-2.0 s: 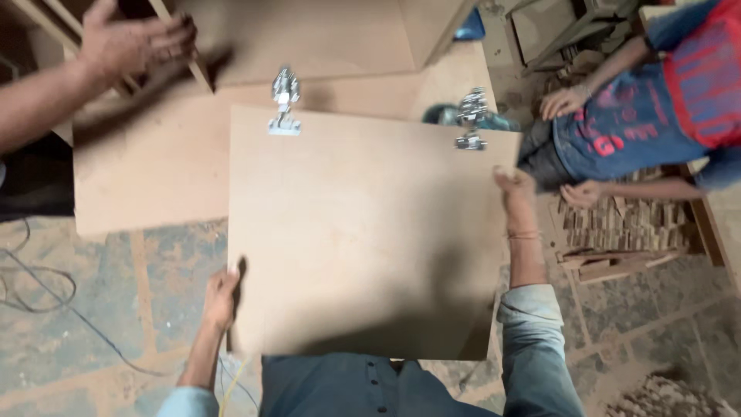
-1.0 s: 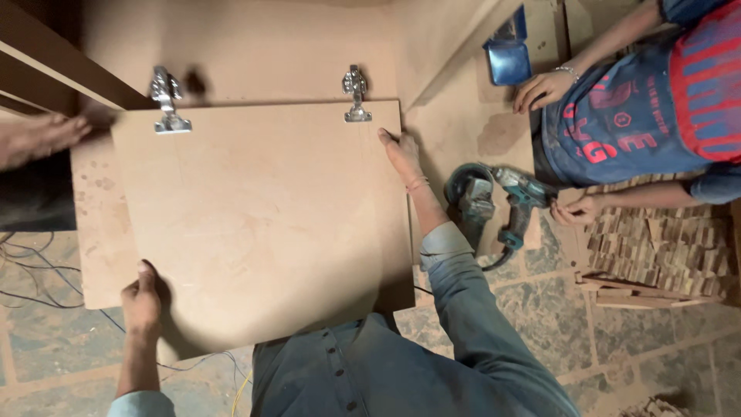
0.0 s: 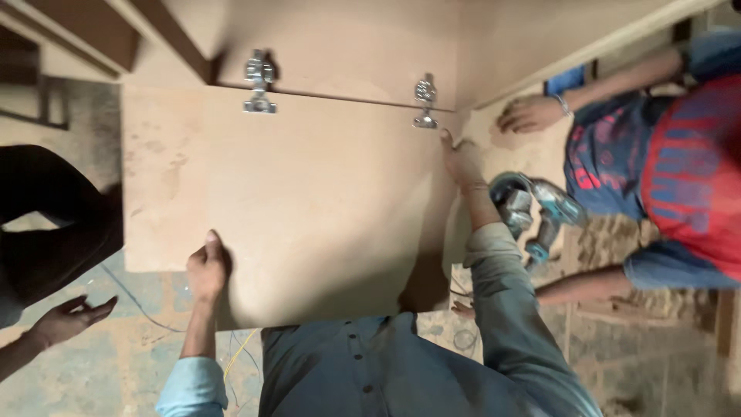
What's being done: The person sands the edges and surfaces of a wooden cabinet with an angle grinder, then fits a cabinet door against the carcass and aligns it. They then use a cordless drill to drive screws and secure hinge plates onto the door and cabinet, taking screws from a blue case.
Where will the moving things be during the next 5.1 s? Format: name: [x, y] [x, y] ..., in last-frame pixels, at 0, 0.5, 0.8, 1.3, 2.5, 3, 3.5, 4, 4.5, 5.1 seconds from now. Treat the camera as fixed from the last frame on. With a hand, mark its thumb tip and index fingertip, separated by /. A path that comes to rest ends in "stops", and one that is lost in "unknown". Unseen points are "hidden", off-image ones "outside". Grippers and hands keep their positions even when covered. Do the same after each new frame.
left hand: [212, 236]/[224, 262] [226, 232]/[224, 243] [239, 233]/[237, 241] [231, 222]/[217, 226] [239, 187]/[218, 190] [238, 187]/[218, 191] [237, 186]/[220, 193] [236, 186]/[217, 190] [241, 187]/[222, 195] [235, 183]/[216, 191]
right hand: [441, 128]/[455, 149] [445, 137]/[458, 157] [451, 140]/[467, 150] [440, 139]/[463, 148] [428, 144]/[449, 153] [428, 143]/[450, 153] [432, 144]/[453, 155] [431, 144]/[449, 154] [431, 145]/[449, 154] [425, 142]/[446, 149]

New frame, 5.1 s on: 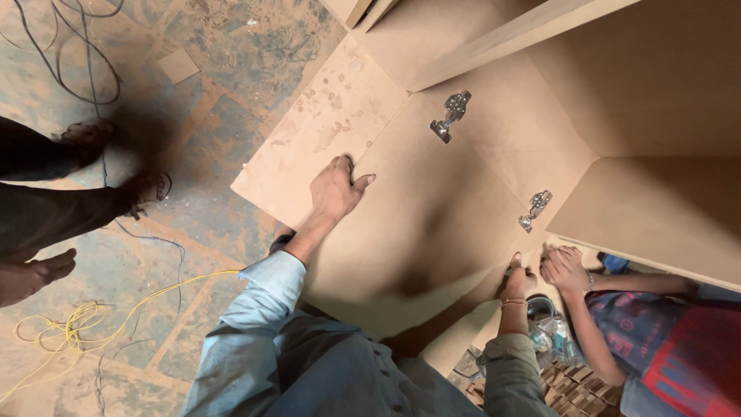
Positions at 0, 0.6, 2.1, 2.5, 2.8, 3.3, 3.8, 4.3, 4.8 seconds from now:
MDF cabinet door with two metal hinges: [415, 234] [419, 231] [416, 192] [426, 213] [417, 227] [413, 230] [419, 232] [403, 231] [401, 232]
left hand: [373, 178]/[349, 171] [384, 175]/[375, 131] [409, 128]/[401, 73] [406, 120]/[397, 71] [411, 128]/[397, 85] [438, 183]/[440, 133] [452, 187]/[469, 161] [458, 188]/[466, 166] [413, 141]/[440, 138]

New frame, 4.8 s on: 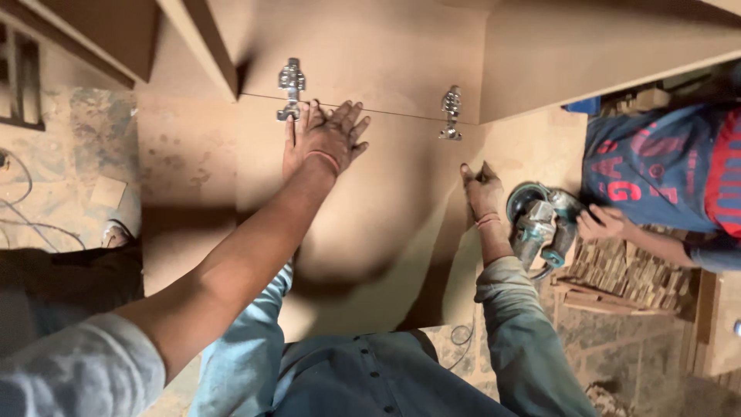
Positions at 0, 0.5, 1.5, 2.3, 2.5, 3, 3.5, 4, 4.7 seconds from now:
MDF cabinet door with two metal hinges: [357, 218] [343, 222] [364, 212] [354, 199] [368, 213] [453, 237] [433, 246] [357, 221] [352, 211]
small flat wooden strip: hidden hidden hidden hidden hidden [431, 276] [446, 326] [458, 363] [555, 168]
left hand: [308, 128]/[333, 106] [385, 146]/[359, 105] [382, 135]/[358, 95] [355, 303]/[386, 274] [356, 325]/[392, 280] [382, 292]/[427, 239] [399, 303]/[442, 262] [362, 327]/[395, 287] [375, 302]/[403, 283]
right hand: [460, 161]/[471, 165] [460, 167]/[485, 160] [429, 312]/[428, 298] [408, 306]/[400, 291] [404, 324]/[405, 308] [418, 252]/[425, 238] [364, 265]/[359, 248] [458, 368]/[443, 349] [566, 153]/[553, 154]

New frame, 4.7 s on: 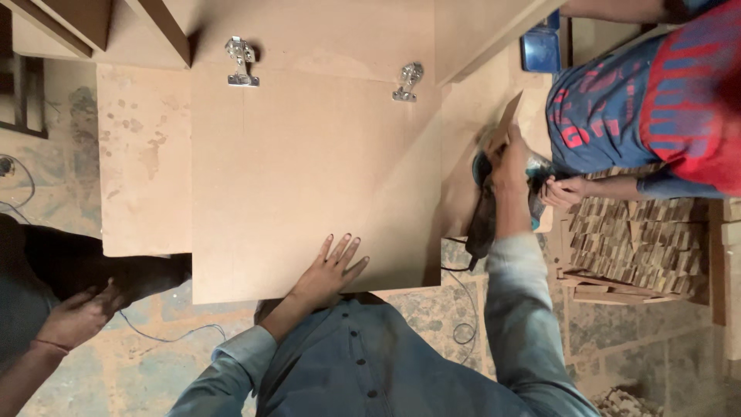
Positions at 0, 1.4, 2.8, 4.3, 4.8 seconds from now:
small flat wooden strip: [504, 124] [485, 85] stops
left hand: [343, 277]/[368, 254] [255, 25]/outside [262, 33]/[232, 3] [241, 50]/[228, 11] [246, 47]/[231, 21]
right hand: [520, 114]/[509, 117] [370, 53]/[397, 22] [375, 36]/[395, 16] [369, 39]/[391, 16] [366, 46]/[389, 19]

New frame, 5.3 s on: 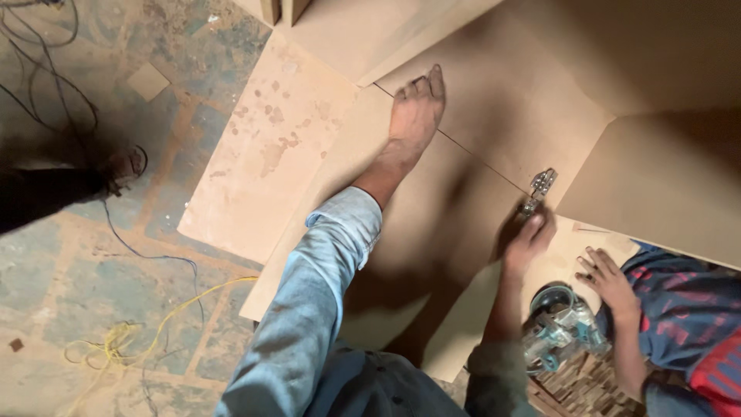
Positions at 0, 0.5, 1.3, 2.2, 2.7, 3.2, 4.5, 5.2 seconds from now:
MDF cabinet door with two metal hinges: [394, 237] [392, 244] [395, 250] [408, 250] [407, 249] [399, 251] stops
right hand: [540, 210]/[553, 199] [430, 192]/[428, 170] [547, 241]/[545, 238] [547, 222]/[574, 208] [548, 214]/[560, 206] [531, 175]/[560, 154] [525, 174]/[555, 154] [525, 172]/[556, 153]

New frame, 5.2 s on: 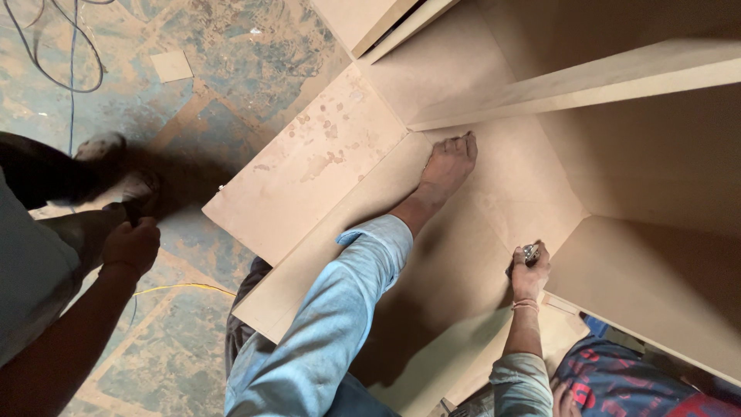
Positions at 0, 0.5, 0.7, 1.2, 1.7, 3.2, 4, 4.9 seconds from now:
MDF cabinet door with two metal hinges: [396, 284] [397, 285] [398, 284] [396, 284] [396, 283] [391, 283] [413, 282] [382, 280]
right hand: [517, 240]/[545, 230] [517, 240]/[546, 231] [518, 241]/[547, 231] [518, 242]/[548, 232] [519, 240]/[550, 230] [498, 227]/[511, 218] [539, 262]/[560, 250] [587, 357]/[589, 360]

